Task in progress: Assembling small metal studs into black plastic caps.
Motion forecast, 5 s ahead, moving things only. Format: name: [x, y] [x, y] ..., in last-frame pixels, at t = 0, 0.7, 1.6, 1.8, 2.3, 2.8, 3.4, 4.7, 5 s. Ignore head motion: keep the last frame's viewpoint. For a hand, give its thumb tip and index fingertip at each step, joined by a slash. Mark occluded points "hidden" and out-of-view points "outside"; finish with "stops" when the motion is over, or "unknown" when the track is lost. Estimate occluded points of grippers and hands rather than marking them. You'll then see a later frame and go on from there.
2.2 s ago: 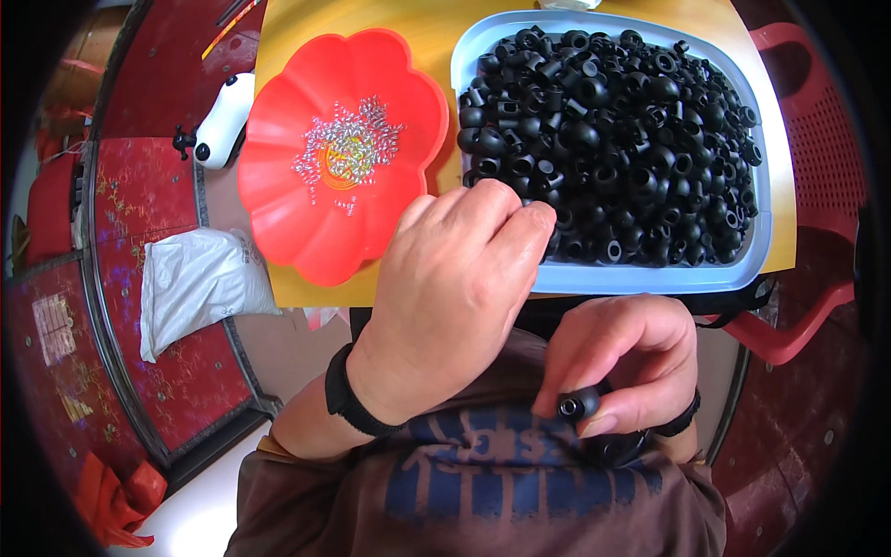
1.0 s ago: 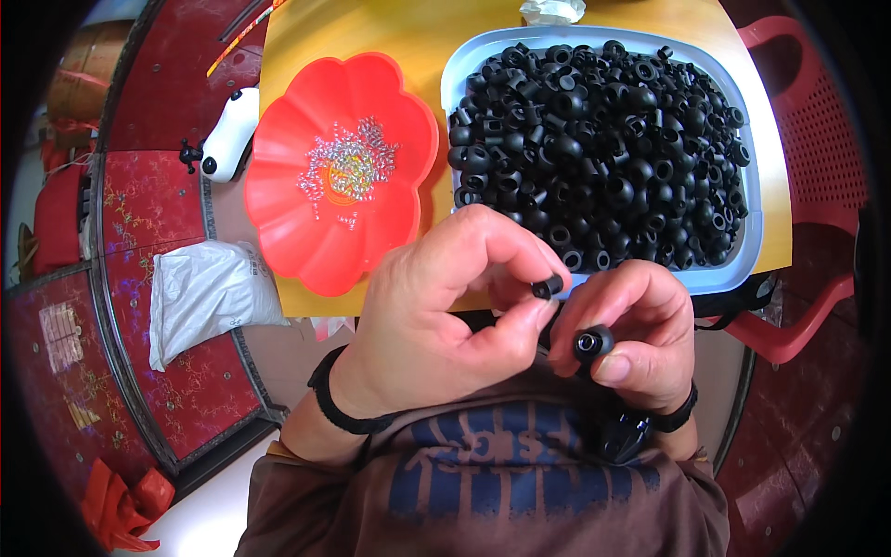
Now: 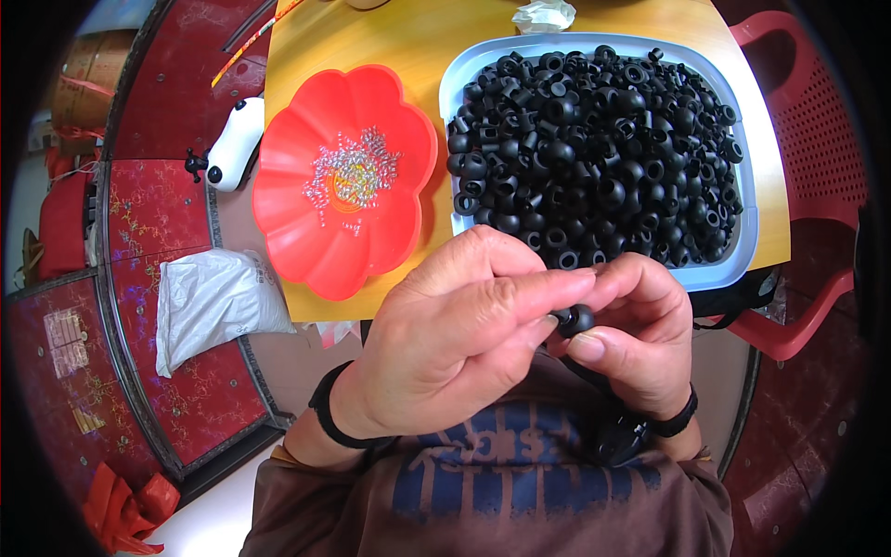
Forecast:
round black plastic cap with metal insert: [576, 320] [579, 324] hidden hidden [567, 336] [574, 343] [569, 348] [556, 324] [556, 332]
left hand: [533, 323]/[577, 281] [534, 329]/[583, 286] [540, 345]/[568, 304] [543, 335]/[578, 290] [563, 339]/[512, 305] [560, 347]/[508, 323] [519, 357]/[513, 329] [537, 330]/[501, 307] [529, 343]/[504, 320]
right hand: [579, 349]/[589, 301] [576, 359]/[591, 316] [560, 375]/[570, 328] [568, 363]/[566, 303] [564, 371]/[562, 314] [567, 377]/[562, 319] [559, 384]/[558, 329] [573, 342]/[554, 306] [564, 346]/[530, 334]

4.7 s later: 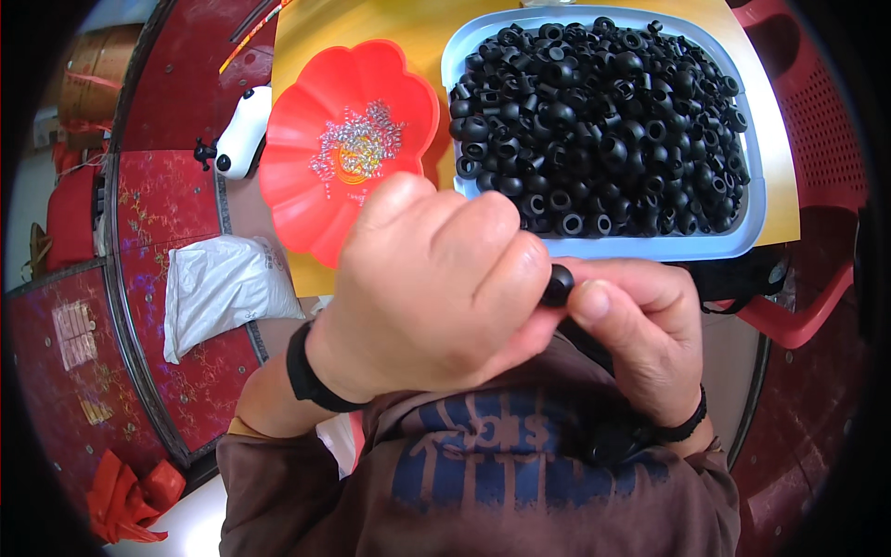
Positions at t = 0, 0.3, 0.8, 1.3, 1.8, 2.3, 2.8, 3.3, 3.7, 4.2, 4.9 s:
round black plastic cap with metal insert: [557, 285] [558, 296] [405, 312] [303, 319] hidden hidden hidden hidden hidden hidden hidden
left hand: [539, 295]/[501, 266] [531, 310]/[504, 281] [524, 318]/[498, 301] [331, 320]/[310, 326] [276, 274]/[295, 273] [290, 231]/[305, 226] [252, 260]/[253, 247] [279, 292]/[282, 276] [397, 331]/[404, 316] [570, 396]/[574, 367] [597, 492]/[583, 479]
right hand: [575, 304]/[555, 267] [565, 307]/[531, 297] [557, 324]/[525, 311] [588, 394]/[582, 390] [643, 388]/[642, 393] [676, 342]/[674, 340] [632, 387]/[623, 385] [623, 395]/[621, 387] [611, 400]/[601, 392] [610, 405]/[606, 378] [612, 421]/[615, 412]

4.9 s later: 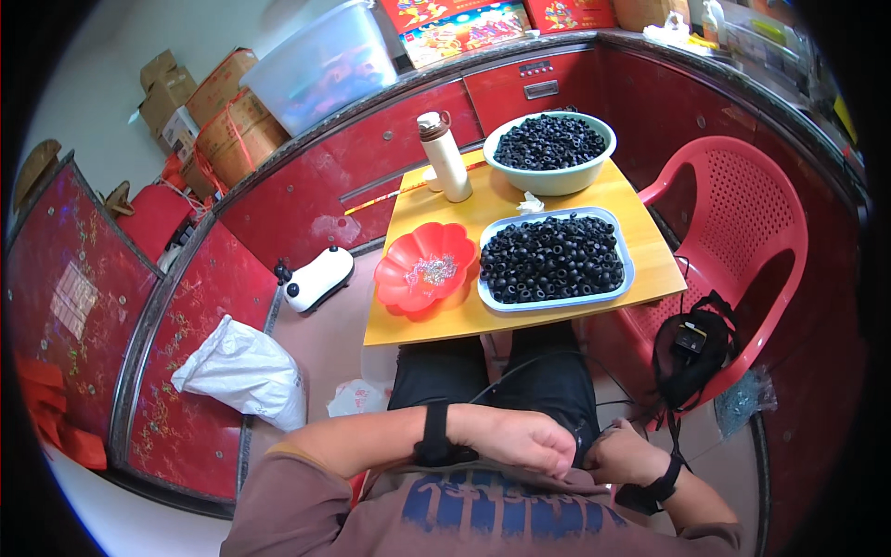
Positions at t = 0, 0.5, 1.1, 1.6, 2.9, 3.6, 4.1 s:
left hand: [565, 465]/[553, 472] [557, 454]/[554, 442] [560, 444]/[564, 438] [556, 442]/[568, 435] [531, 411]/[544, 395] [533, 410]/[536, 405] [513, 406]/[522, 395]
right hand: [584, 480]/[587, 478] [581, 473]/[591, 469] [580, 460]/[568, 451] [555, 448]/[536, 441] [506, 440]/[494, 416] [630, 475]/[602, 458] [722, 436]/[668, 420]

